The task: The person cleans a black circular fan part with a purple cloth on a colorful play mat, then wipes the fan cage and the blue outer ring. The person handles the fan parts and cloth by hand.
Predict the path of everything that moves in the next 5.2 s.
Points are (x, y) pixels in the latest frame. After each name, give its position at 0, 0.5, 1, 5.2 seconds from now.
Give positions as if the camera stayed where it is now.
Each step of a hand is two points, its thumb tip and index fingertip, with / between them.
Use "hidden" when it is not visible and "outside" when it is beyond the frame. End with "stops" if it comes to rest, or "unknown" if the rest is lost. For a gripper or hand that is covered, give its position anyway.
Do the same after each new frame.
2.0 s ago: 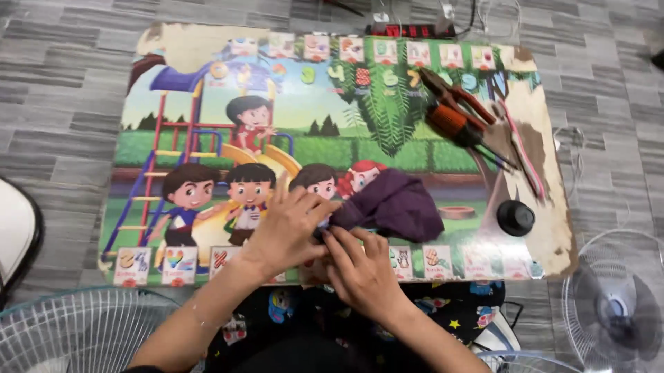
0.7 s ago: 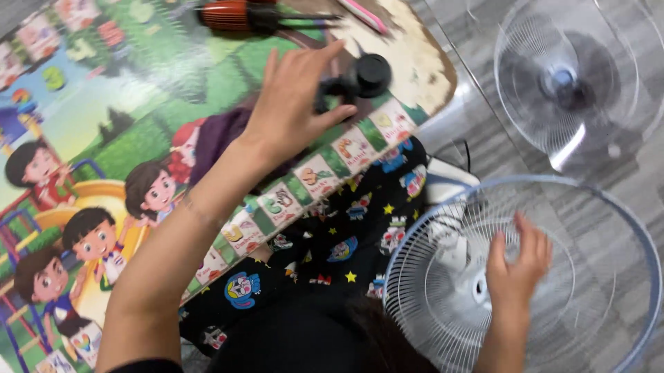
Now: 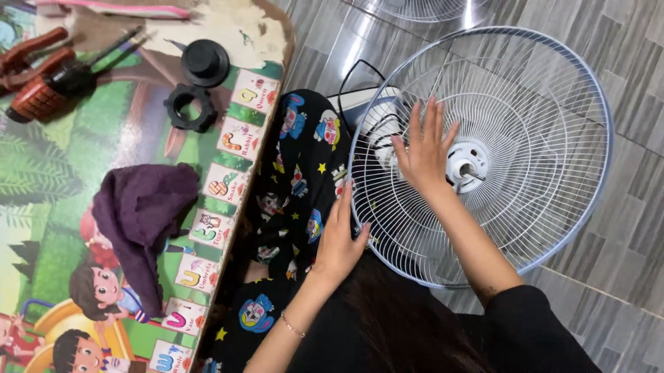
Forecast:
white wire fan cage: (469, 164) (460, 169) (462, 176) (482, 170)
left hand: (368, 226)/(346, 182) (356, 230)/(348, 211) (354, 229)/(346, 210) (357, 194)/(369, 185)
right hand: (392, 135)/(414, 104) (478, 52)/(489, 28) (445, 30)/(459, 48) (488, 31)/(491, 70)

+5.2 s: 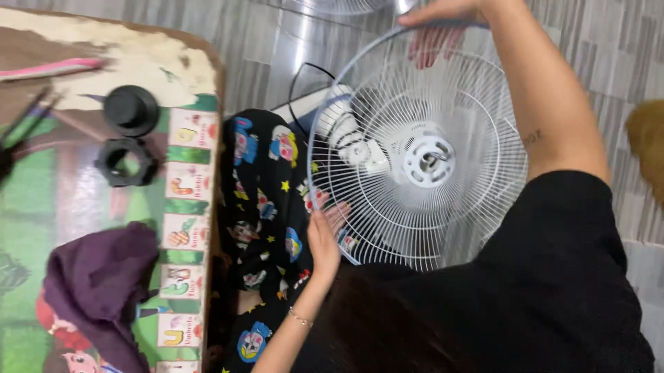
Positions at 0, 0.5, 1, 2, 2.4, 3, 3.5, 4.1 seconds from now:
blue fan rim ring: (436, 150) (437, 157) (410, 176) (464, 161) (383, 183) outside outside outside
white wire fan cage: (430, 159) (435, 167) (460, 149) (407, 138) stops
left hand: (318, 212)/(328, 198) (311, 212)/(331, 204) (344, 212)/(344, 204) (369, 212)/(369, 215) (318, 267)/(301, 255) outside outside outside

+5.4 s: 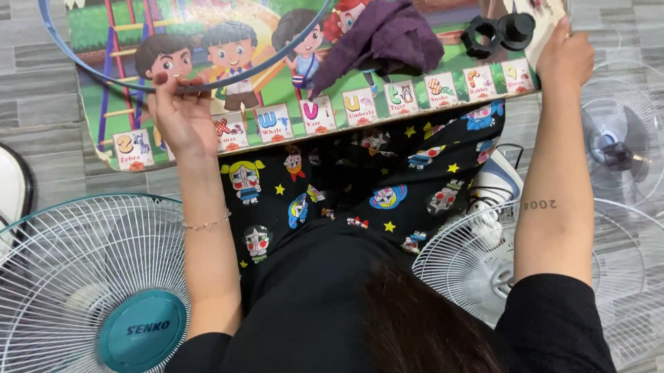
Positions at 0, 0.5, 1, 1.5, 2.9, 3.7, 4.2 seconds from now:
blue fan rim ring: (187, 16) (184, 23) outside outside stops
left hand: (172, 83)/(164, 75) (167, 81)/(157, 72) (168, 85)/(159, 75) (171, 71)/(161, 55) (173, 83)/(166, 65) stops
right hand: (565, 17)/(566, 41) (559, 18)/(565, 40) (564, 34)/(565, 54) (560, 26)/(563, 52) (575, 33)/(577, 57) (577, 31)/(575, 60) (575, 25)/(578, 49)

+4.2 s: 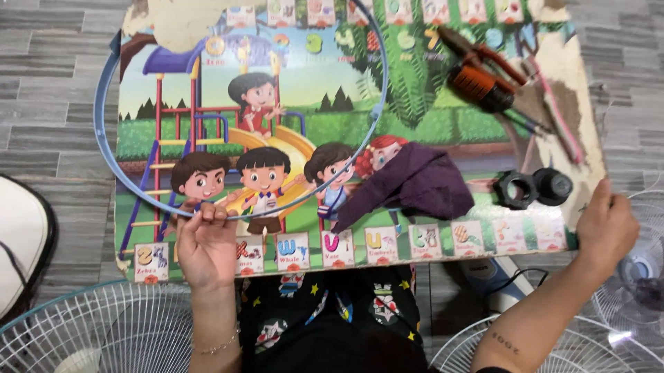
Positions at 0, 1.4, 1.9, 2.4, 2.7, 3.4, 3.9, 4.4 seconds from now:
purple cloth: (415, 184) (394, 190) (352, 183) (376, 159) (369, 185) (383, 184) (359, 170) (337, 187)
blue fan rim ring: (241, 95) (239, 107) (233, 112) (236, 106) (226, 113) (234, 129) (214, 129) (176, 85)
left hand: (199, 215)/(194, 200) (230, 210)/(229, 201) (237, 213)/(234, 207) (233, 212)/(230, 210) (218, 205)/(211, 199) (190, 202)/(178, 199) (152, 206)/(137, 201) (76, 162)/(63, 150)
right hand: (606, 182)/(609, 201) (393, 209)/(387, 190) (330, 236)/(311, 220) (358, 191)/(342, 182) (304, 225)/(283, 210) (333, 220)/(307, 206) (351, 183)/(328, 156) (315, 213)/(295, 197)

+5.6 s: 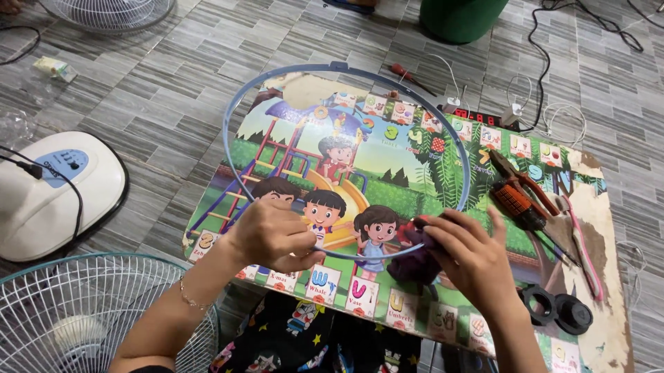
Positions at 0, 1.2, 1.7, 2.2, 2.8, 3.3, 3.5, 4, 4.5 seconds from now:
purple cloth: (417, 261) (409, 260) (399, 250) (412, 263) (409, 270) (403, 270) (408, 263) (402, 260) (392, 264)
blue fan rim ring: (345, 161) (368, 167) (361, 159) (334, 159) (332, 166) (338, 161) (329, 159) (335, 159) (341, 158)
left hand: (324, 246)/(294, 246) (337, 253)/(315, 247) (350, 269)/(364, 227) (325, 251)/(301, 259) (323, 272)/(304, 266) (349, 262)/(332, 259) (328, 275)/(303, 257) (354, 263)/(333, 259) (359, 283)/(368, 251)
right hand: (429, 249)/(425, 228) (373, 270)/(375, 253) (378, 259)/(377, 247) (425, 253)/(421, 239) (420, 261)/(413, 255) (410, 254)/(403, 248) (423, 249)/(416, 243) (396, 252)/(391, 248) (388, 253)/(383, 252)

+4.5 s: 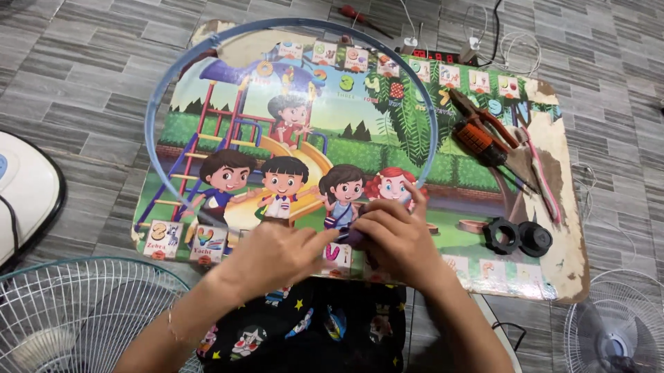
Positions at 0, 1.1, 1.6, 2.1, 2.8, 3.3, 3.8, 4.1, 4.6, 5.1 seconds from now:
purple cloth: (363, 236) (386, 243) (391, 235) (372, 234) (357, 250) (370, 253) (367, 249) (373, 251) (377, 249) (358, 252)
blue fan rim ring: (292, 128) (305, 145) (286, 150) (289, 152) (299, 162) (297, 158) (309, 152) (307, 151) (284, 155) (315, 146)
left hand: (331, 261)/(336, 227) (293, 255)/(275, 253) (246, 249)/(230, 249) (342, 281)/(316, 267) (331, 273)/(313, 274) (320, 272)/(298, 266) (321, 271)/(301, 261) (304, 258)/(288, 256) (291, 267)/(272, 269) (312, 254)/(294, 251)
right hand: (357, 226)/(353, 226) (397, 238)/(397, 228) (416, 229)/(412, 221) (364, 259)/(359, 246) (349, 276)/(347, 262) (389, 260)/(384, 249) (376, 274)/(362, 247) (388, 253)/(380, 243) (393, 239)/(389, 228) (356, 253)/(354, 240)

